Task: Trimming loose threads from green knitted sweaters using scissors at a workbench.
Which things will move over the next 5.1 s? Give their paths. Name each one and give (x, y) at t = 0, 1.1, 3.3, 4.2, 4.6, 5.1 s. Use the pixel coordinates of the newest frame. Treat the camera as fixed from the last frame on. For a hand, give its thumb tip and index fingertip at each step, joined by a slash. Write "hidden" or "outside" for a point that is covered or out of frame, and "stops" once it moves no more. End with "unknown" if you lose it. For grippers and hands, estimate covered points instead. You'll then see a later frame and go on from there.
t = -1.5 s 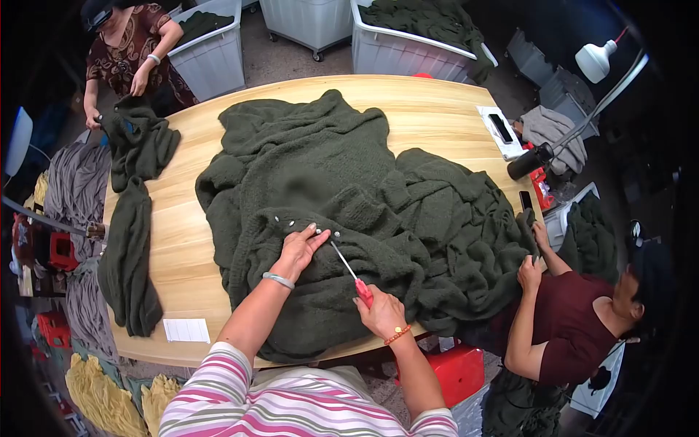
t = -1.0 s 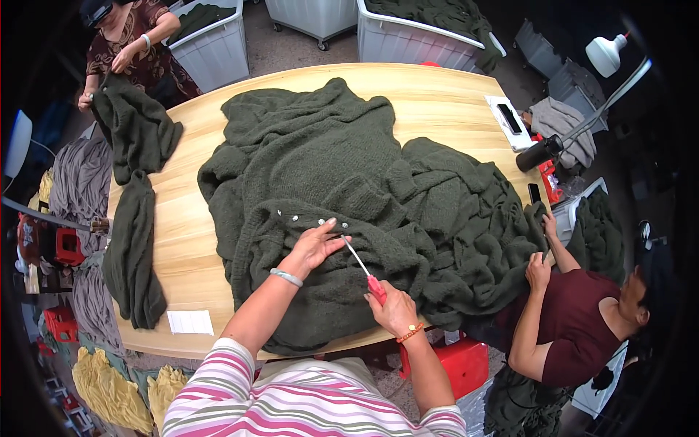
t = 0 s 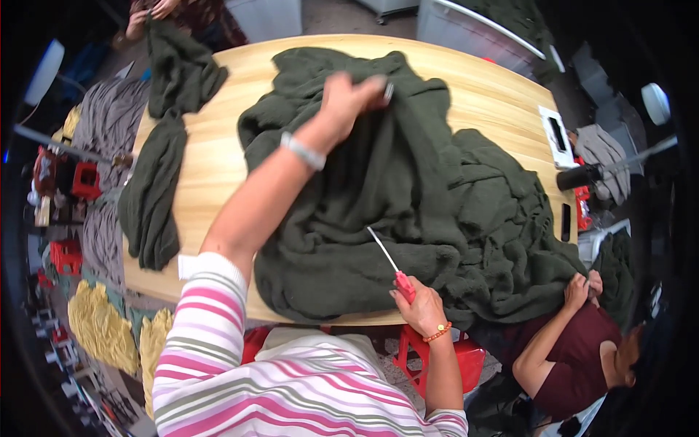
red-handled scissors: (398, 273) (349, 296) (370, 290) (366, 305) (364, 308) (389, 317)
left hand: (379, 82)/(378, 84) (280, 301)/(281, 295) (315, 254)/(315, 246) (328, 264)/(329, 256) (324, 272)/(322, 264) (340, 296)/(342, 280)
right hand: (393, 293)/(400, 282) (351, 314)/(354, 302) (369, 309)/(378, 302) (371, 324)/(380, 318) (370, 325)/(378, 319) (388, 334)/(396, 327)

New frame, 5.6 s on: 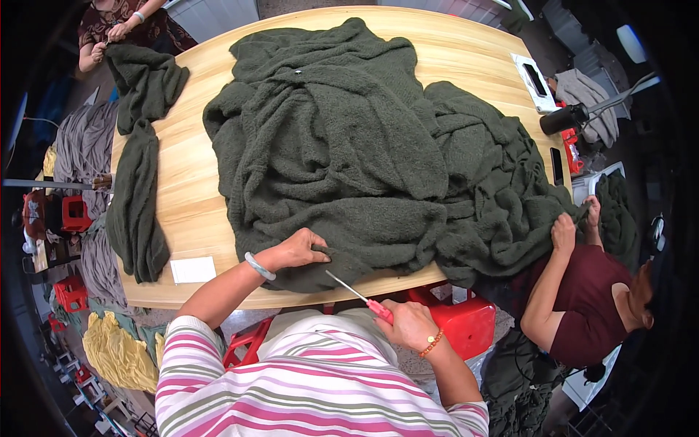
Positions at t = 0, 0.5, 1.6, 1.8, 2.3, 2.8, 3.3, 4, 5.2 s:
red-handled scissors: (368, 303) (372, 293) (365, 303) (351, 302) (333, 296) (331, 288) (339, 277) (350, 275) (453, 230)
green knitted sweater: (336, 184) (330, 181) (330, 180) (329, 179) (324, 180) (323, 174) (328, 173) (335, 176) (477, 176)
left hand: (327, 261)/(323, 258) (293, 257)/(293, 259) (322, 259)/(316, 258) (314, 258)/(311, 258) (275, 257)/(279, 251) (281, 243)/(282, 238) (276, 229)/(278, 224) (260, 149)/(263, 146) (294, 201)/(301, 192)
right hand: (379, 319)/(388, 311) (378, 308)/(384, 300) (371, 321)/(382, 314) (360, 322)/(368, 313) (343, 310)/(352, 303) (339, 309)/(348, 301) (347, 296)/(356, 288) (356, 293)/(363, 281) (445, 252)/(455, 231)

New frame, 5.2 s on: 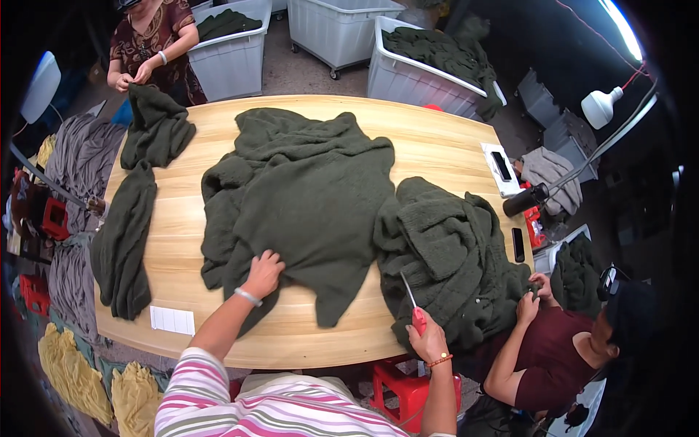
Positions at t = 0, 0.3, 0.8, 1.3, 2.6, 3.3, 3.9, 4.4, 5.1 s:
red-handled scissors: (416, 309) (387, 316) (382, 310) (390, 314) (373, 315) (337, 267) (360, 307) (327, 316) (313, 320)
green knitted sweater: (311, 224) (273, 275) (263, 276) (274, 277) (242, 283) (243, 309) (249, 309) (265, 311) (265, 320)
left hand: (276, 275)/(282, 268) (216, 319)/(219, 315) (250, 218)/(256, 201) (226, 306)/(238, 292) (266, 366)/(291, 338) (194, 301)/(190, 291) (279, 288)/(271, 266) (272, 280)/(268, 269) (274, 282)/(273, 281)
right hand: (408, 328)/(418, 310) (384, 333)/(390, 314) (381, 330)/(387, 312) (386, 332)/(392, 315) (369, 331)/(371, 310) (334, 288)/(337, 278) (360, 324)/(365, 316) (332, 333)/(335, 320) (320, 336)/(326, 327)

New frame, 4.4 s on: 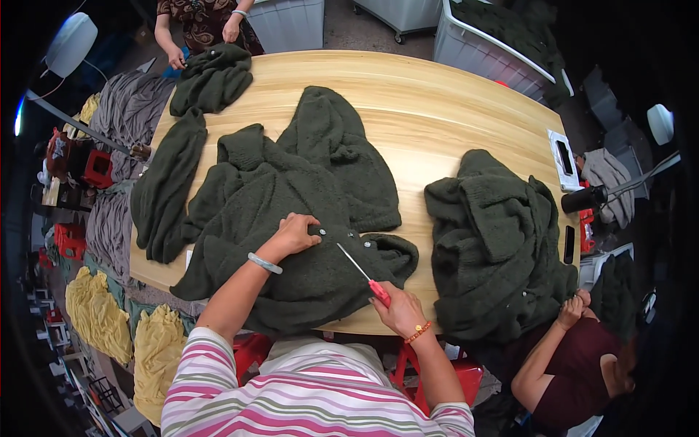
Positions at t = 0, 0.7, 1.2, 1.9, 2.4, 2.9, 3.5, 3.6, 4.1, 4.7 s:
red-handled scissors: (370, 282) (355, 283) (377, 285) (372, 292) (371, 292) (380, 290) (396, 291) (395, 292) (397, 294) (389, 295)
left hand: (318, 236)/(315, 224) (320, 238)/(318, 237) (346, 238)/(337, 229) (340, 246)/(339, 240) (339, 248)/(341, 240) (344, 249)/(345, 245) (361, 254)/(362, 245) (360, 255)/(361, 248) (356, 252)/(363, 250) (362, 247)/(362, 247)
right hand: (373, 300)/(378, 286) (359, 302)/(367, 293) (377, 305)/(384, 293) (377, 311)/(383, 306) (376, 311)/(383, 303) (382, 310)/(388, 302) (395, 310)/(403, 305) stops

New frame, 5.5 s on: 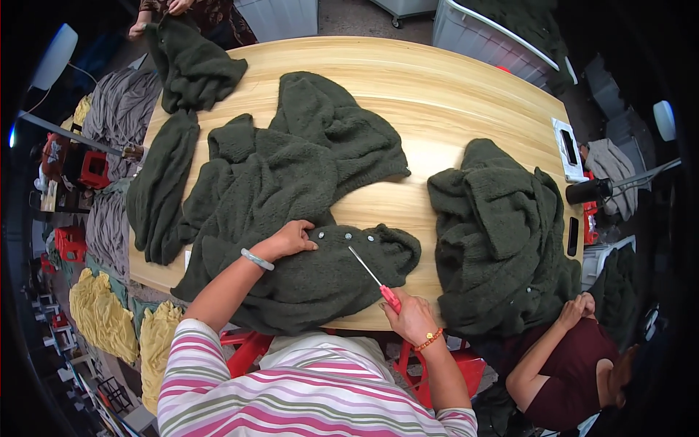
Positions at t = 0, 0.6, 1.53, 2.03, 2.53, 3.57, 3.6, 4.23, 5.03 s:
red-handled scissors: (381, 286) (370, 291) (361, 293) (353, 298) (351, 309) (401, 287) (401, 285) (392, 308) (421, 283)
green knitted sweater: (304, 275) (304, 275) (301, 280) (300, 279) (303, 280) (274, 265) (270, 260) (286, 276) (311, 155)
left hand: (317, 248)/(312, 230) (321, 245)/(323, 240) (296, 258)/(295, 253) (294, 247)/(293, 247) (295, 265)/(285, 262) (162, 233)/(163, 227) (154, 236)/(154, 227) (306, 205)/(302, 199) (20, 245)/(18, 212)
right hand: (384, 306)/(390, 296) (374, 310)/(381, 304) (366, 311)/(371, 302) (360, 316)/(365, 308) (360, 327)/(366, 320) (401, 305)/(406, 295) (402, 305)/(406, 295) (393, 327)/(394, 315) (416, 303)/(423, 283)

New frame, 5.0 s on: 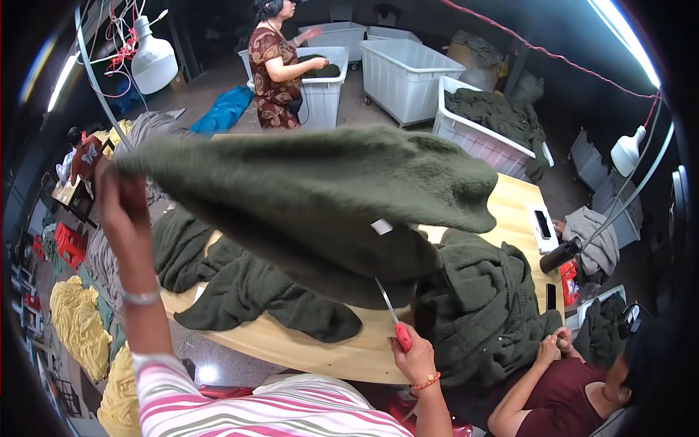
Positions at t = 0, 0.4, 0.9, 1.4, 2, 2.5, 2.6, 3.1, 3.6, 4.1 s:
red-handled scissors: (398, 323) (388, 329) (389, 323) (368, 330) (315, 325) (318, 322) (326, 320) (334, 322) (327, 317) (316, 319)
green knitted sweater: (328, 208) (306, 275) (290, 279) (299, 285) (320, 289) (311, 280) (310, 283) stops
left hand: (104, 174)/(113, 154) (237, 298)/(230, 288) (322, 317)/(324, 314) (285, 291)/(283, 277) (296, 303)/(304, 290) (291, 285)/(291, 268) (307, 288)/(307, 271) (310, 286)/(309, 282) (300, 274)/(301, 279) (292, 289)/(287, 292)
right hand: (393, 340)/(399, 324) (384, 345)/(391, 334) (384, 339)/(389, 326) (364, 345)/(369, 331) (320, 341)/(330, 337) (322, 337)/(325, 327) (328, 335)/(331, 324) (337, 338)/(344, 332) (328, 334)/(335, 327) (321, 333)/(327, 325)

